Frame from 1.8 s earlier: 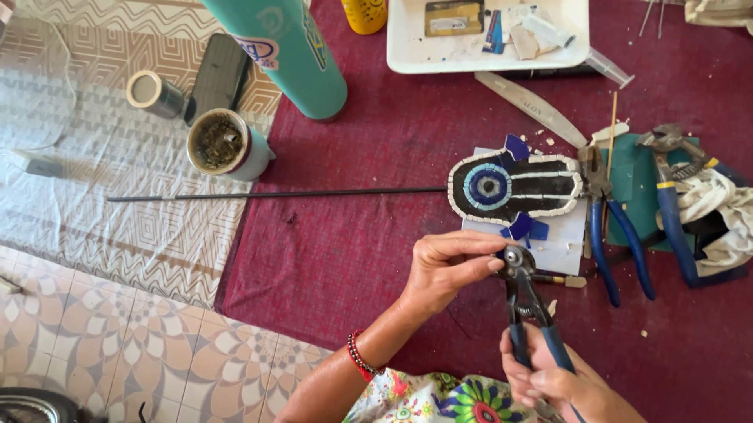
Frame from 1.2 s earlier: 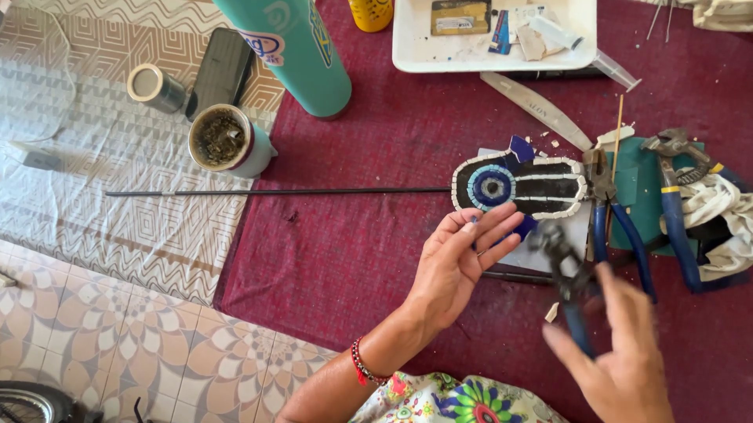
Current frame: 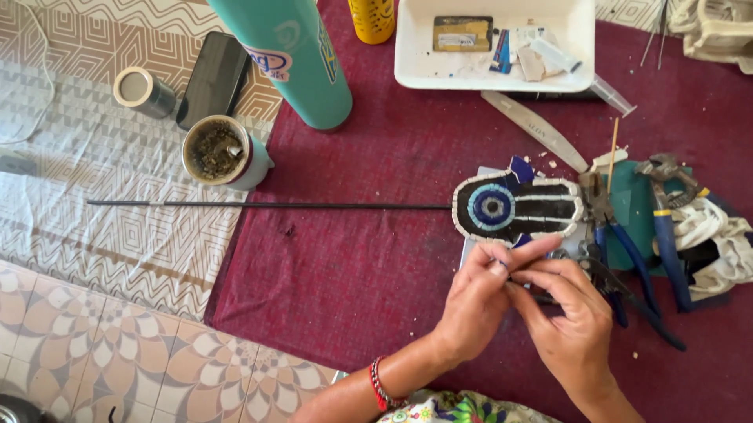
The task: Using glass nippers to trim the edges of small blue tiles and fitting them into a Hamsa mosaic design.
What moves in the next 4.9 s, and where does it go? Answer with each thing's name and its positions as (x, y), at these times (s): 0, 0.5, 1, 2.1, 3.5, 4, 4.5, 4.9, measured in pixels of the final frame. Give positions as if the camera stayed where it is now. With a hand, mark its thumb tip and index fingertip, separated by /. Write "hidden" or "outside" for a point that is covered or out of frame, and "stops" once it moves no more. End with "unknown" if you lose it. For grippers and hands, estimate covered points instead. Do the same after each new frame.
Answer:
wheeled glass nippers with dark blue handles: (602, 282) (602, 282) (602, 282) (602, 282) (607, 292) (547, 308) (539, 306) (536, 308)
small blue glass tile: (504, 266) (525, 212) (518, 191) hidden hidden hidden hidden hidden
small blue glass tile: hidden hidden hidden (488, 250) (492, 258) (509, 255) (508, 250) (510, 256)
left hand: (504, 266)/(506, 270) (490, 267)/(511, 260) (501, 253)/(517, 243) (475, 249)/(480, 247) (490, 262)/(488, 260) (508, 260)/(504, 249) stops
right hand: (509, 282)/(514, 274) (530, 210)/(533, 207) (521, 189)/(522, 185) (572, 296)/(606, 270) (602, 315)/(626, 296) (539, 352)/(526, 339) (536, 357)/(516, 333) (539, 356)/(522, 347)

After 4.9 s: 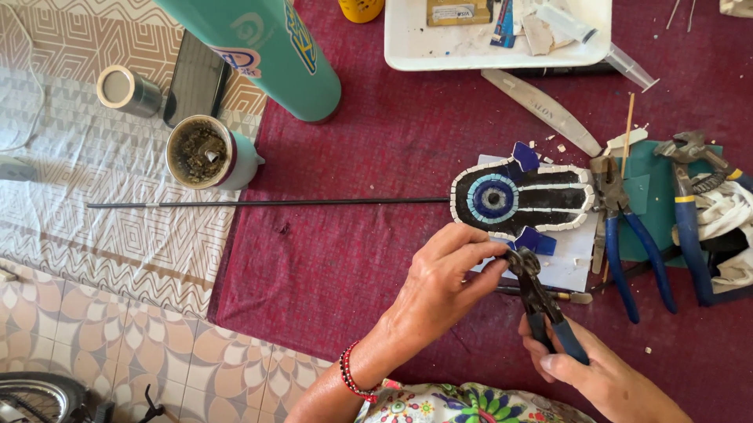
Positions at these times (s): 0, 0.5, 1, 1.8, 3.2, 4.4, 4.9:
wheeled glass nippers with dark blue handles: (538, 305) (535, 310) (532, 310) (529, 309) (528, 309) (598, 291) (570, 300)
left hand: (504, 261)/(504, 246) (507, 277)/(512, 256) (505, 275)/(510, 258) (504, 275)/(507, 258) (503, 273)/(507, 253) (491, 264)/(504, 250) (502, 267)/(516, 251)
right hand: (541, 355)/(524, 344) (545, 360)/(511, 345) (535, 363)/(508, 349) (526, 357)/(504, 359) (520, 371)/(526, 365) (570, 326)/(641, 281) (549, 328)/(614, 285)

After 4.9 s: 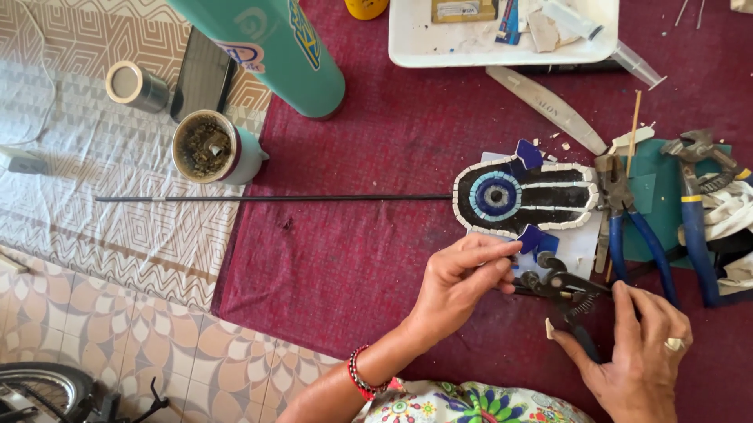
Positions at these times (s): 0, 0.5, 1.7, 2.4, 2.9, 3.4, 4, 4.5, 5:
small blue glass tile: hidden (512, 246) hidden hidden hidden hidden (500, 161) (500, 166) (495, 156)
left hand: (505, 265)/(519, 249) (503, 252)/(506, 247) (456, 169)/(464, 145) (450, 166)/(449, 139) (450, 167)/(453, 142) (467, 157)/(465, 136) (488, 170)/(470, 138) (492, 172)/(467, 130) (492, 166)/(466, 116)
right hand: (552, 327)/(619, 285) (583, 305)/(595, 279) (520, 166)/(520, 159) (496, 155)/(494, 151) (496, 159)/(492, 153) (510, 153)/(506, 144) (512, 167)/(506, 155) (507, 177)/(503, 162) (506, 157)/(500, 147)

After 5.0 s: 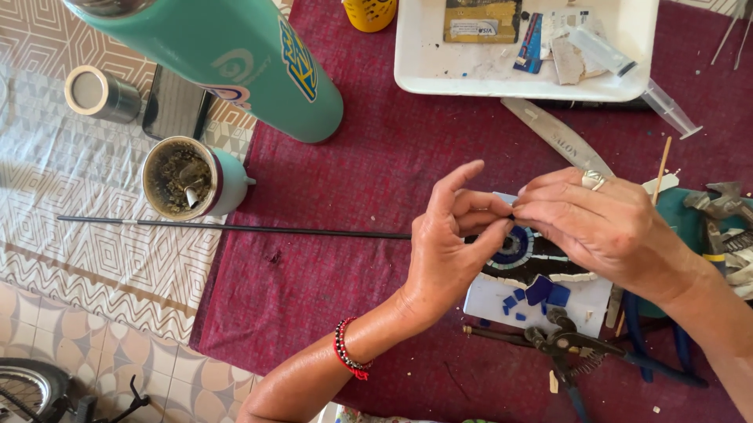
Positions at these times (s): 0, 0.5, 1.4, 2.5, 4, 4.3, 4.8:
left hand: (507, 225)/(480, 168) (501, 224)/(479, 168) (497, 220)/(482, 174) (475, 227)/(489, 196) (482, 228)/(495, 199) stops
right hand: (524, 219)/(518, 209) (519, 215)/(516, 209) (522, 223)/(513, 203) (512, 210)/(531, 210) (518, 209)/(540, 208) (516, 208)/(536, 205) (521, 214)/(547, 220)

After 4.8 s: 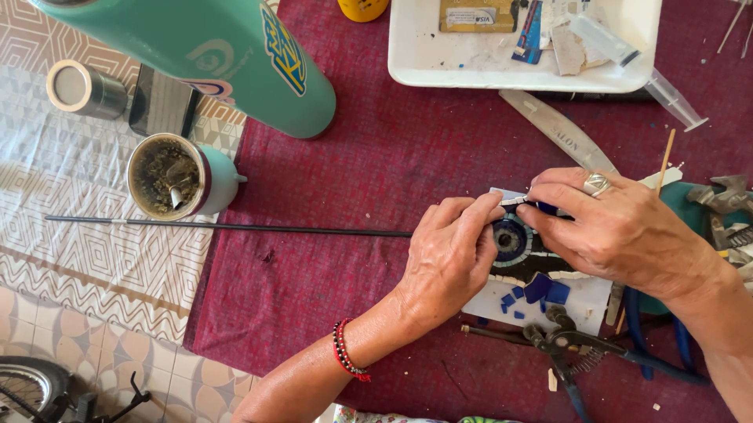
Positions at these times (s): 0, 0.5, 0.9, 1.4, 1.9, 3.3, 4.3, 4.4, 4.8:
left hand: (483, 226)/(497, 196) (488, 227)/(505, 197) (451, 221)/(475, 180) (492, 252)/(527, 241) (526, 306)/(536, 317) (494, 213)/(495, 200) (468, 218)/(487, 209) stops
right hand: (521, 213)/(548, 219) (523, 215)/(547, 218) (527, 223)/(517, 215) (536, 219)/(515, 215) (553, 234)/(532, 224) (550, 222)/(533, 215) (529, 226)/(530, 219) (523, 224)/(519, 214) (539, 208)/(502, 205)

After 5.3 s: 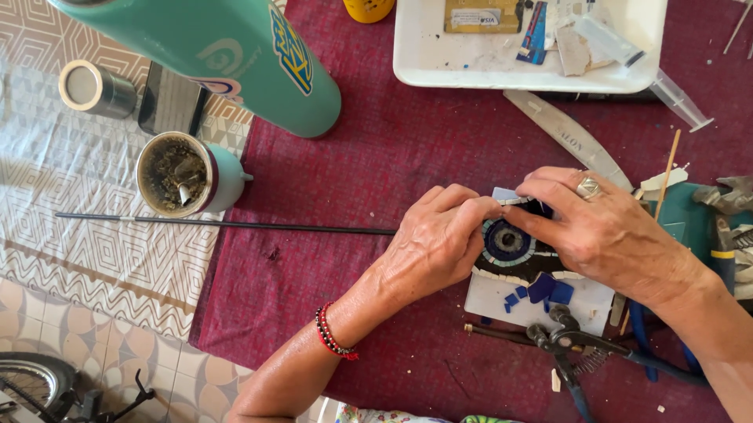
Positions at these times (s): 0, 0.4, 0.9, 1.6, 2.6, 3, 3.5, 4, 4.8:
wheeled glass nippers with dark blue handles: (579, 350) (579, 350) (579, 350) (579, 350) (579, 350) (579, 350) (579, 350) (579, 350) (621, 340)
small blue glass tile: hidden hidden hidden hidden (514, 311) (514, 311) (513, 311) (512, 311) (518, 285)
left hand: (473, 219)/(497, 209) (470, 224)/(495, 209) (473, 223)/(499, 206) (467, 225)/(499, 207) (506, 316)/(514, 304) (522, 315)/(521, 311) (517, 321)/(526, 295) (504, 316)/(514, 305) (515, 292)/(522, 278)
right hand: (539, 209)/(500, 203) (533, 214)/(550, 205) (523, 219)/(532, 204) (526, 219)/(521, 204) (563, 328)/(550, 318) (561, 328)/(546, 316) (579, 323)/(548, 306) outside/(652, 346) (647, 384)/(662, 329)

